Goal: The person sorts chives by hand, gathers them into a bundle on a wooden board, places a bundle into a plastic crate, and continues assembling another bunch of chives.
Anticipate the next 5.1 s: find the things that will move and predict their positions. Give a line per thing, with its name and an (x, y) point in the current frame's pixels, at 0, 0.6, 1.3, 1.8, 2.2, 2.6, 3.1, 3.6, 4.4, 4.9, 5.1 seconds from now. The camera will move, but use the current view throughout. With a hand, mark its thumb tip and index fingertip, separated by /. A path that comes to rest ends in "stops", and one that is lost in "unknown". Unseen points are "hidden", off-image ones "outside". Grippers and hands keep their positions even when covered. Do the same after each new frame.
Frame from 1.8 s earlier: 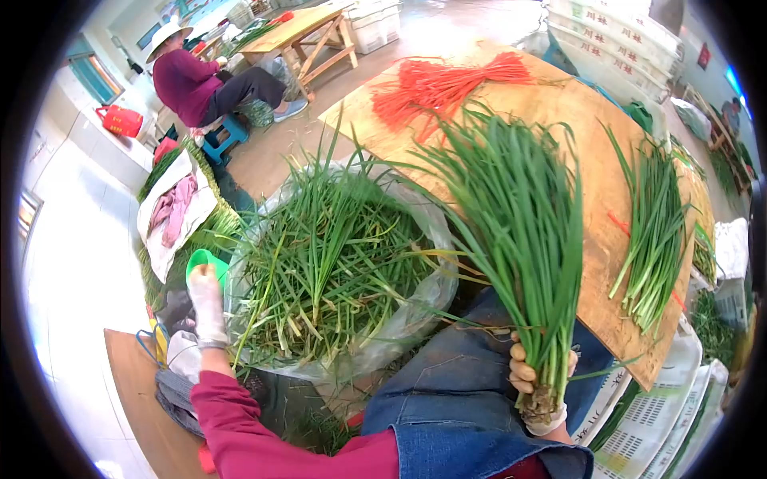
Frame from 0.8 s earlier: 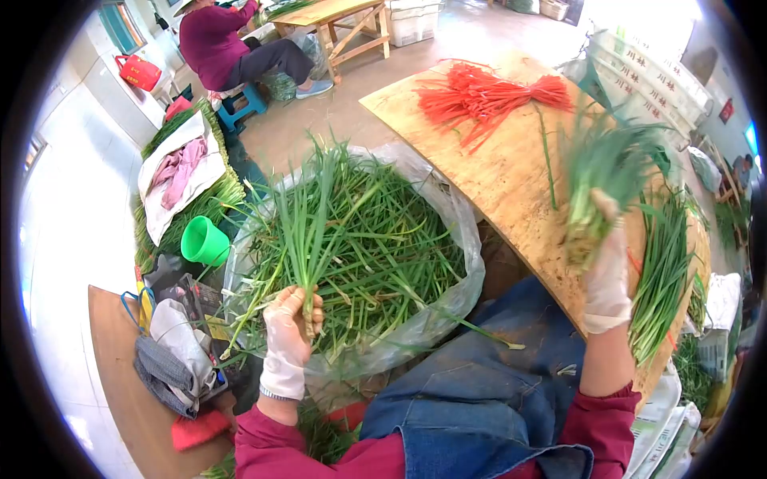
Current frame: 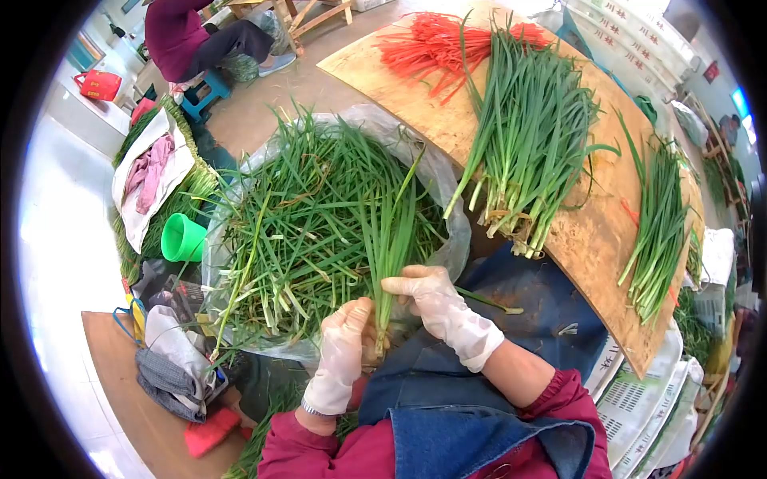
large bunch of chives: (530, 138) (530, 138) (530, 138) (530, 138) (530, 138) (530, 138) (530, 138) (537, 131) (653, 54) (637, 4) outside
small handful of chives: (388, 245) (389, 231) (335, 209) (374, 209) (611, 182) (676, 247) hidden hidden hidden hidden hidden
left hand: (372, 305)/(383, 309) (333, 278)/(336, 288) (315, 262)/(320, 267) (293, 284)/(303, 293) (371, 242)/(372, 247) (406, 247)/(411, 254) (439, 136)/(430, 137) (542, 84)/(511, 97) (670, 60)/(649, 26) (651, 19)/outside (657, 8)/outside
right hand: (384, 281)/(387, 284) (390, 249)/(393, 256) (391, 245)/(392, 241) (361, 238)/(361, 244) (629, 235)/(615, 214) (677, 254)/(673, 260) (679, 244)/(676, 255) (588, 106)/(575, 121) (667, 15)/(647, 5) outside unknown

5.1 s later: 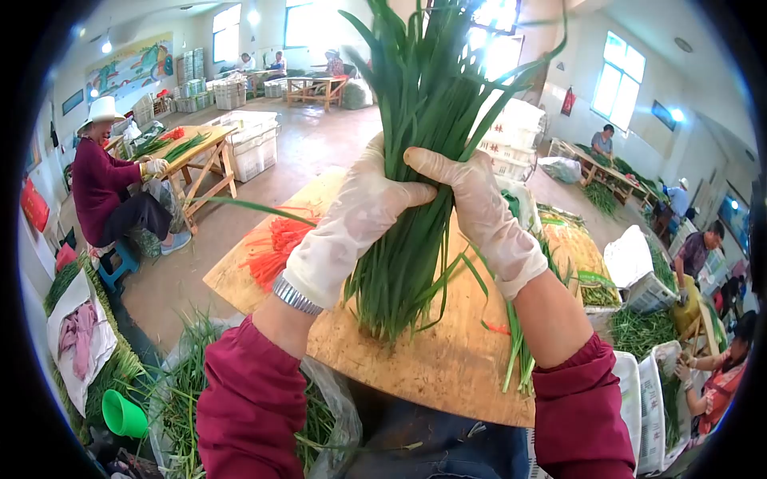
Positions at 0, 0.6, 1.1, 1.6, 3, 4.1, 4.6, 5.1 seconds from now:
large bunch of chives: (416, 186) (416, 207) (423, 186) (443, 190) (404, 227) (418, 248) (297, 319) (375, 327)
left hand: (430, 192)/(409, 141) (346, 326)/(325, 296) (405, 156)/(417, 152) (234, 211)/(266, 207) (386, 336)/(387, 326) (235, 437)/(222, 426) (206, 443)/(198, 417) (283, 383)/(295, 371)
right hand: (412, 155)/(409, 142) (413, 120)/(415, 124) (391, 127)/(391, 106) (468, 27)/(465, 41) (417, 141)/(426, 134) (460, 61)/(461, 75) (359, 128)/(337, 149) (410, 223)/(409, 230)

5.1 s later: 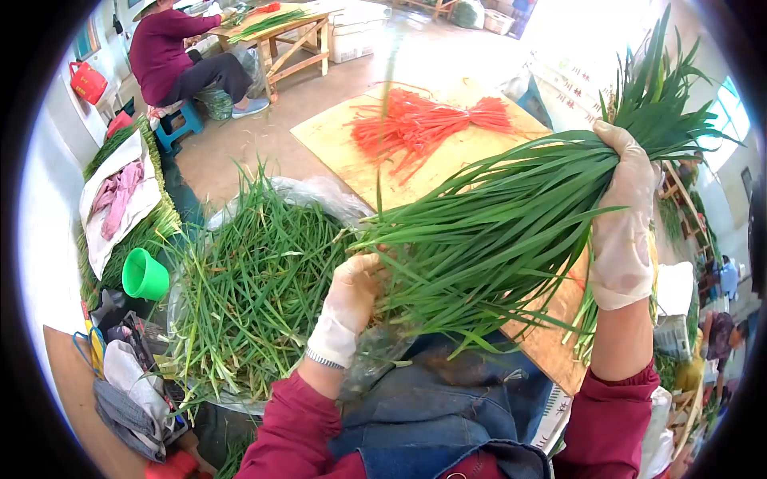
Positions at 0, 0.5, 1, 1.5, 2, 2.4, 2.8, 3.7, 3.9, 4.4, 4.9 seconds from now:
large bunch of chives: (527, 216) (533, 227) (529, 243) (536, 250) (545, 253) (542, 257) (550, 264) (546, 264) (546, 262) (542, 269) (541, 273)
left hand: (371, 257)/(385, 247) (388, 242)/(399, 227) (367, 278)/(378, 283) (307, 296)/(288, 278) (433, 278)/(425, 267) (428, 270)/(427, 262) (243, 295)/(241, 297) (224, 304)/(220, 302) (408, 304)/(399, 300) (263, 306)/(263, 309) (412, 311)/(413, 310)
right hand: (602, 125)/(596, 131) (618, 148)/(614, 152) (623, 173)/(612, 175) (634, 182)/(622, 186) (634, 189)/(627, 191) (632, 196)/(625, 200) (644, 203)/(632, 202) (634, 207)/(623, 207) (641, 204)/(627, 205) (639, 212)/(623, 206) (638, 211)/(621, 207)

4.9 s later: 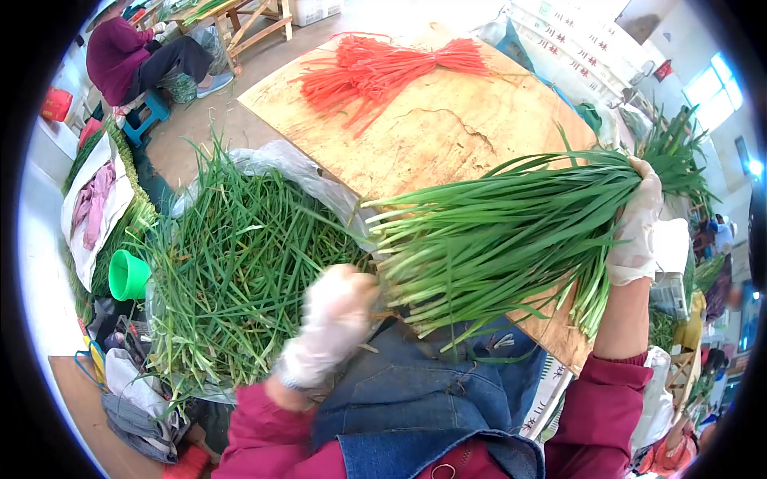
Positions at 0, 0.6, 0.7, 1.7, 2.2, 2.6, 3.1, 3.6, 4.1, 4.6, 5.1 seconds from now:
large bunch of chives: (527, 230) (526, 233) (527, 232) (528, 235) (530, 236) (542, 238) (541, 241) (559, 268) (568, 279) (574, 279) (567, 281)
left hand: (371, 285)/(371, 285) (381, 258)/(373, 246) (312, 270)/(309, 265) (355, 259)/(335, 247) (356, 244)/(363, 230) (397, 230)/(399, 223) (300, 264)/(302, 250) (383, 272)/(389, 261) (374, 298)/(377, 288) (317, 234)/(317, 232) (350, 278)/(351, 264)
right hand: (639, 160)/(619, 155) (638, 171)/(620, 163) (635, 172)/(619, 167) (640, 171)/(622, 165) (636, 169)/(622, 165) (650, 168)/(638, 168) (647, 166)/(637, 162) (677, 203)/(670, 185) (689, 210)/(685, 189) (692, 208)/(684, 186) (687, 205)/(680, 182)

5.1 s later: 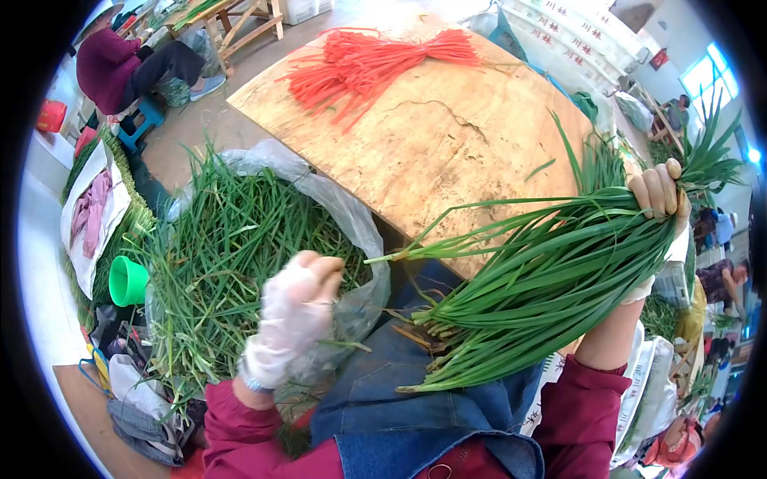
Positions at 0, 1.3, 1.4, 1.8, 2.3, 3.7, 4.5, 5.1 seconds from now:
left hand: (340, 275)/(341, 262) (409, 277)/(401, 263) (418, 263)/(409, 254) (399, 303)/(403, 299) (263, 312)/(269, 308) (325, 295)/(330, 269) (390, 304)/(386, 285) (237, 311)/(234, 295)
right hand: (688, 192)/(679, 168) (673, 191)/(663, 170) (676, 193)/(666, 169) (676, 196)/(666, 173) (674, 199)/(666, 177) (672, 199)/(663, 177) (677, 204)/(667, 182) (676, 209)/(667, 188)

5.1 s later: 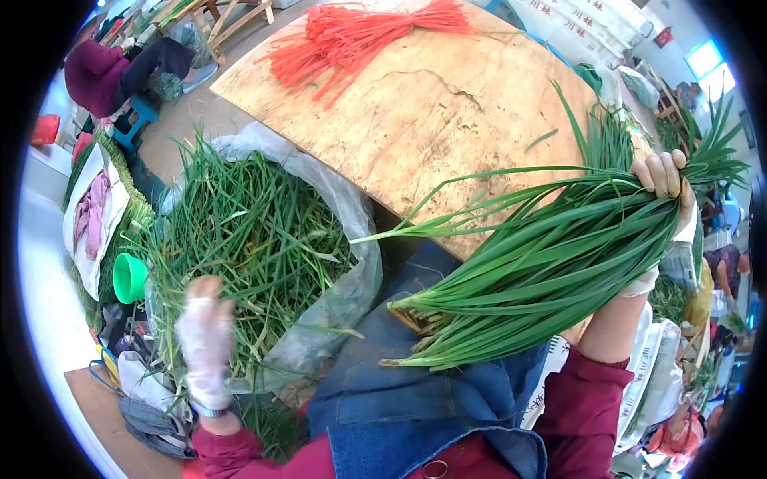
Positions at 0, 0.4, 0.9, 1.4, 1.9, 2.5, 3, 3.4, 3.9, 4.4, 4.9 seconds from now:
large bunch of chives: (561, 257) (564, 263) (558, 259) (554, 254) (560, 255) (558, 255) (559, 258) (562, 258) (559, 255) (555, 253) (550, 245)
left hand: (225, 300)/(221, 284) (419, 303)/(419, 297) (313, 290)/(315, 277) (439, 296)/(442, 265) (436, 307)/(438, 301) (411, 280)/(408, 281) (400, 323)/(390, 315) (428, 283)/(432, 284) (235, 316)/(236, 316) (419, 262)/(418, 245) (402, 257)/(406, 255)
right hand: (693, 185)/(683, 161) (697, 191)/(688, 166) (690, 188)/(681, 166) (682, 189)/(673, 169) (693, 188)/(683, 167) (691, 188)/(681, 167) (693, 190)/(682, 168) (694, 195)/(684, 174) (681, 184)/(675, 170) (671, 177)/(665, 164) (661, 169)/(655, 157)

